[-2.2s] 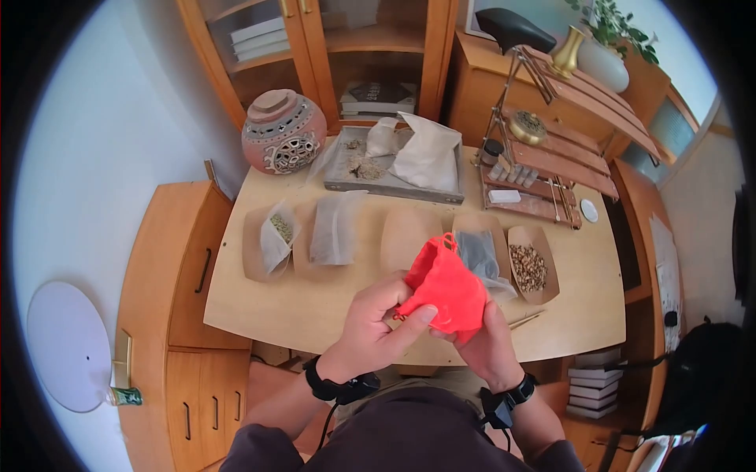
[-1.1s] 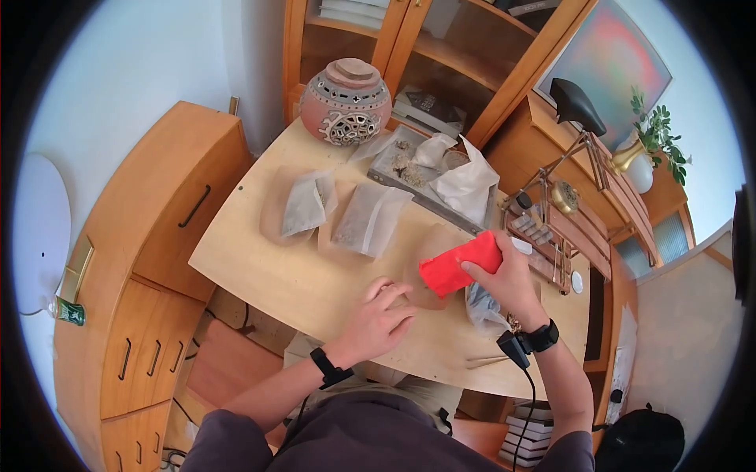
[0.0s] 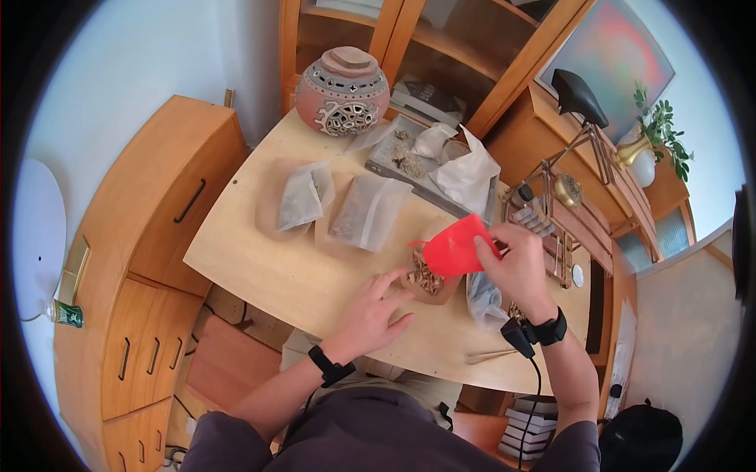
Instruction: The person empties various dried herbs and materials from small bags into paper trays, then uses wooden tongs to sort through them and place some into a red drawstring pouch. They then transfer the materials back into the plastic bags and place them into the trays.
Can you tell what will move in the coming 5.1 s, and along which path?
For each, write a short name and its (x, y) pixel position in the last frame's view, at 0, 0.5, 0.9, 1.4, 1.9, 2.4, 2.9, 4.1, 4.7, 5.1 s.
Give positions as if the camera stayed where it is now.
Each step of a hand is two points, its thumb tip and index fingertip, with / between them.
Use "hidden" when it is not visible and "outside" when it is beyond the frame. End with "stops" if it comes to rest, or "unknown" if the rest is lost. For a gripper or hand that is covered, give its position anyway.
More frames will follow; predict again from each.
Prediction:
red drawstring pouch: (456, 248) (480, 239) (489, 244) (488, 259) (577, 257) (615, 248) (614, 247) (606, 269) stops
brown paper tray: (433, 271) (433, 271) (433, 271) (433, 271) (433, 271) (433, 271) (433, 271) (440, 286) stops
left hand: (410, 315)/(412, 295) (408, 315)/(411, 296) (411, 312)/(413, 292) (410, 312)/(412, 292) (412, 313)/(414, 294) (410, 313)/(414, 294) (410, 313)/(415, 295) (404, 299)/(412, 299) (408, 309)/(414, 285) (427, 322)/(443, 306)
right hand: (483, 238)/(489, 235) (503, 230)/(507, 229) (519, 238)/(517, 238) (511, 261)/(512, 254) (603, 265)/(597, 261) (629, 264)/(626, 258) (623, 267)/(617, 258) (534, 357)/(531, 355) (531, 356)/(529, 354) (528, 353)/(526, 351)

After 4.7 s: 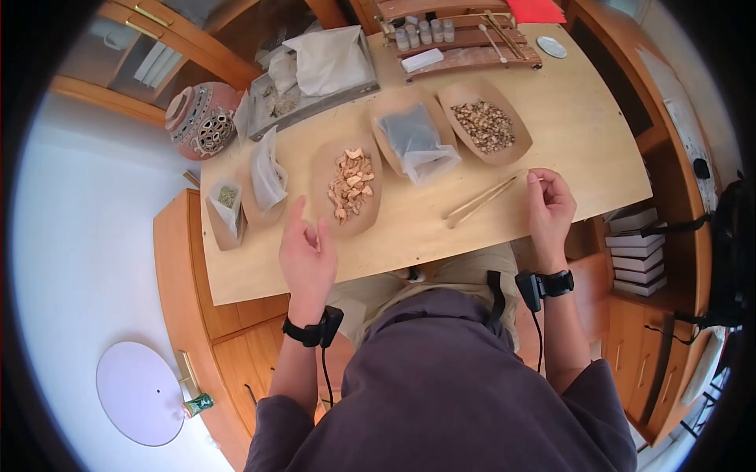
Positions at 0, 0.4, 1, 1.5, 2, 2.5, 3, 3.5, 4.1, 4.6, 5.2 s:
wooden tongs: (481, 202) (481, 202) (481, 202) (492, 198) (492, 96) (500, 98) (501, 97) (523, 110) (515, 133) (500, 108) (514, 139)
left hand: (322, 224)/(311, 202) (355, 221)/(359, 195) (370, 222)/(370, 184) (347, 208)/(363, 167) (340, 201)/(348, 171) (311, 243)/(304, 223) (318, 237)/(309, 219) (320, 236)/(313, 222) stops
right hand: (533, 175)/(530, 174) (527, 173)/(525, 171) (513, 185)/(512, 176) (505, 197)/(492, 181) (501, 110)/(496, 94) (503, 102)/(499, 93) (508, 98)/(502, 88) (529, 110)/(525, 101) (521, 131)/(514, 122) (512, 108)/(507, 99) (526, 147)/(519, 131)

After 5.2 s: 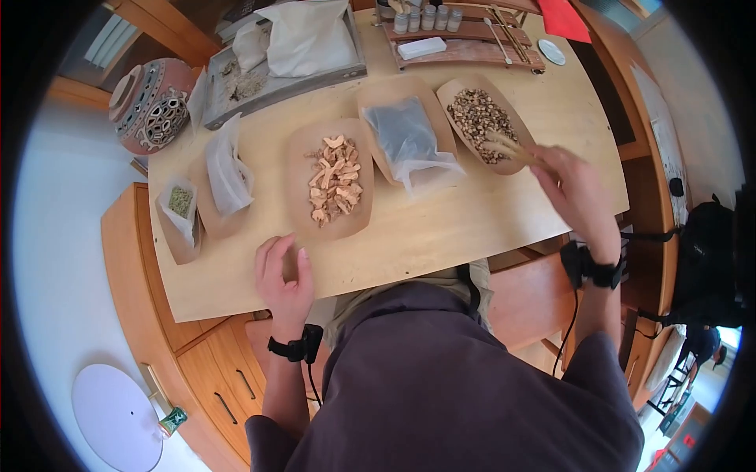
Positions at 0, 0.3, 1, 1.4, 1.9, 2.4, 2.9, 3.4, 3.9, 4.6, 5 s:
white mesh bag for green herbs: (180, 209) (180, 209) (180, 209) (180, 209) (180, 209) (180, 209) (180, 209) (178, 208) (149, 219) (339, 222) (371, 226)
wooden tongs: (519, 152) (505, 198) (490, 242) (470, 248) (458, 215) (458, 217) (462, 216) (513, 224) (492, 207) (445, 232) (445, 232)
left hand: (300, 252)/(291, 237) (303, 252)/(293, 237) (222, 263)/(203, 250) (249, 271)/(235, 258) (323, 279)/(321, 268) (321, 267)/(318, 253) (220, 246)/(206, 234) (187, 230)/(172, 225) (149, 242)/(148, 242) (299, 286)/(287, 279) (200, 254)/(168, 243)
right hand: (539, 168)/(532, 149) (520, 210)/(516, 191) (512, 256)/(510, 234) (491, 264)/(493, 236) (465, 240)/(470, 214) (464, 234)/(465, 213) (469, 236)/(470, 216) (514, 245)/(522, 233) (495, 224)/(504, 198) (367, 216)/(315, 215) (395, 207)/(350, 204)

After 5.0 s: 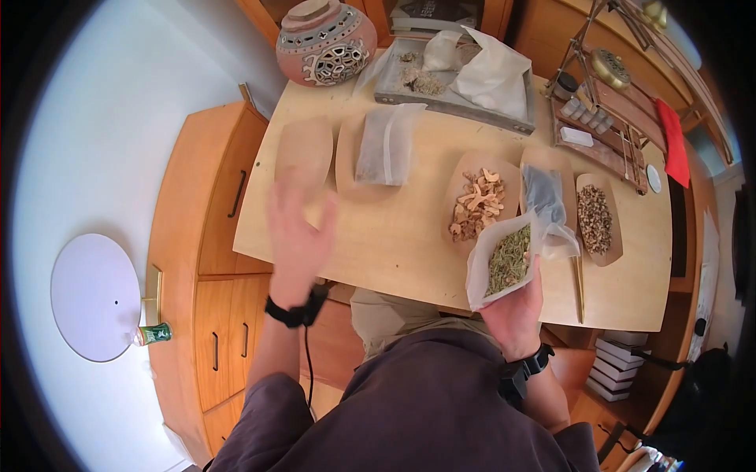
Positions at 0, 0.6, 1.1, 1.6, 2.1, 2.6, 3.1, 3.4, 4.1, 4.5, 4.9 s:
brown paper tray: (304, 155) (287, 176) (394, 218) (416, 216) (417, 218) (422, 205) (426, 202) (426, 200) (423, 201) (411, 198) (403, 202)
white mesh bag for green herbs: (504, 260) (484, 253) (452, 199) (462, 198) (434, 184) (434, 166) (431, 166) (428, 160) (416, 173) (421, 142) (435, 122)
left hand: (336, 203)/(309, 172) (264, 200)/(263, 195) (370, 271)/(359, 216) (400, 261)/(413, 216) (396, 252)/(426, 213) (400, 239)/(436, 204) (400, 233)/(437, 193) (397, 232)/(434, 190) (390, 227)/(431, 189) (372, 238)/(409, 194) (359, 242)/(396, 199)
right hand: (537, 253)/(499, 234) (532, 245)/(489, 234) (496, 183)/(461, 178) (476, 197)/(473, 176) (452, 204)/(456, 144) (460, 176)/(443, 116) (453, 165)/(436, 119) (443, 171)/(433, 121) (459, 194)/(448, 142) (486, 157)/(507, 105) (525, 99)/(516, 88)

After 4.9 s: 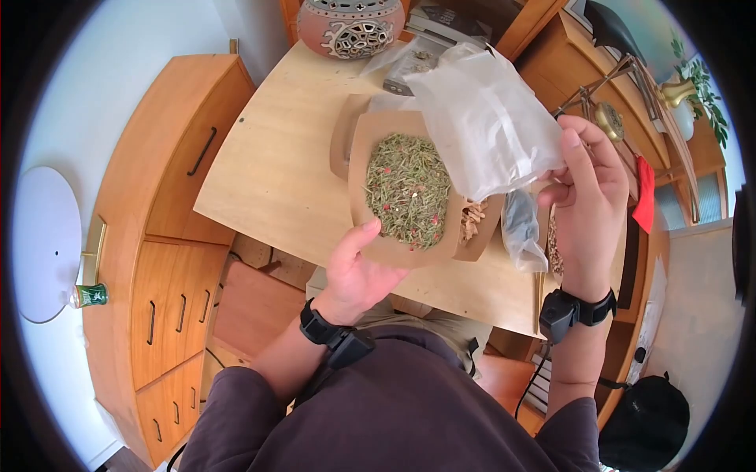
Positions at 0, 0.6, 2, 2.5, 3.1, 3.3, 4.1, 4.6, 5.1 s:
brown paper tray: (406, 190) (353, 199) (401, 242) (426, 240) (455, 237) (468, 242) (458, 252) (452, 259) (444, 255)
white mesh bag for green herbs: (487, 124) (416, 42) (410, 67) stops
wooden tongs: (539, 295) (539, 295) (539, 295) (546, 287) (596, 289) (546, 278) (509, 300) (492, 288) (509, 301)
left hand: (370, 220)/(408, 185) (319, 235)/(354, 208) (362, 271)/(384, 248) (376, 254)/(404, 229) (409, 214)/(442, 210) (422, 221)/(460, 217) unknown
right hand: (570, 133)/(558, 120) (472, 32)/(466, 36) (586, 117)/(583, 112) (538, 306)/(549, 299) (582, 321)/(591, 302) (548, 324)/(548, 308) (497, 321)/(507, 284) (482, 305)/(490, 272) (503, 319)/(507, 291)

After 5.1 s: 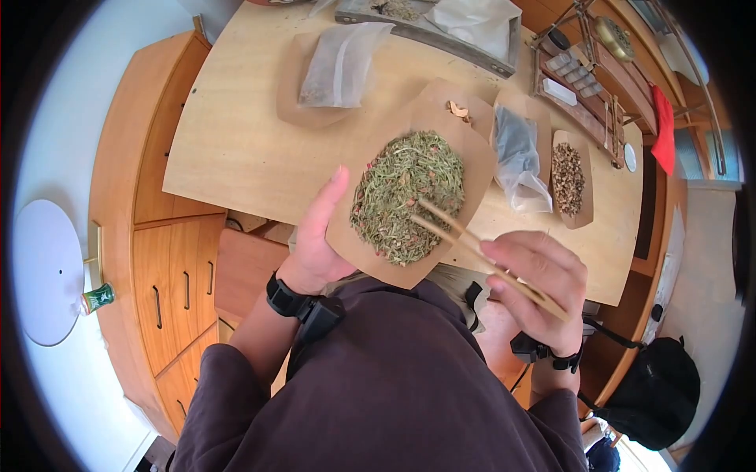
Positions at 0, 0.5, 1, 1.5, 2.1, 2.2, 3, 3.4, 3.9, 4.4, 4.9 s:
brown paper tray: (409, 197) (420, 209) (414, 196) (408, 195) (411, 202) (410, 205) (276, 127) (231, 87) (246, 86) (250, 87) (244, 79)
wooden tongs: (487, 260) (489, 222) (442, 276) (453, 274) (511, 240) (511, 238) (549, 218) (536, 221) (496, 199) (429, 139) (424, 130)
left hand: (333, 163)/(397, 156) (343, 180)/(409, 174) (337, 172)/(404, 166) (325, 170)/(393, 159) (327, 174)/(390, 163) (326, 175)/(389, 163) (206, 138)/(246, 113) (192, 95)/(210, 87) (211, 94)/(213, 94) (218, 115)/(219, 107) (213, 112)/(215, 102)
right hand: (485, 280)/(486, 245) (484, 237)/(487, 201) (441, 295)/(438, 258) (448, 294)/(445, 260) (510, 256)/(517, 225) (509, 254)/(517, 222) (561, 243)/(559, 209) (539, 244)/(539, 214) (505, 227)/(508, 202) (459, 184)/(465, 161) (456, 170)/(461, 152)

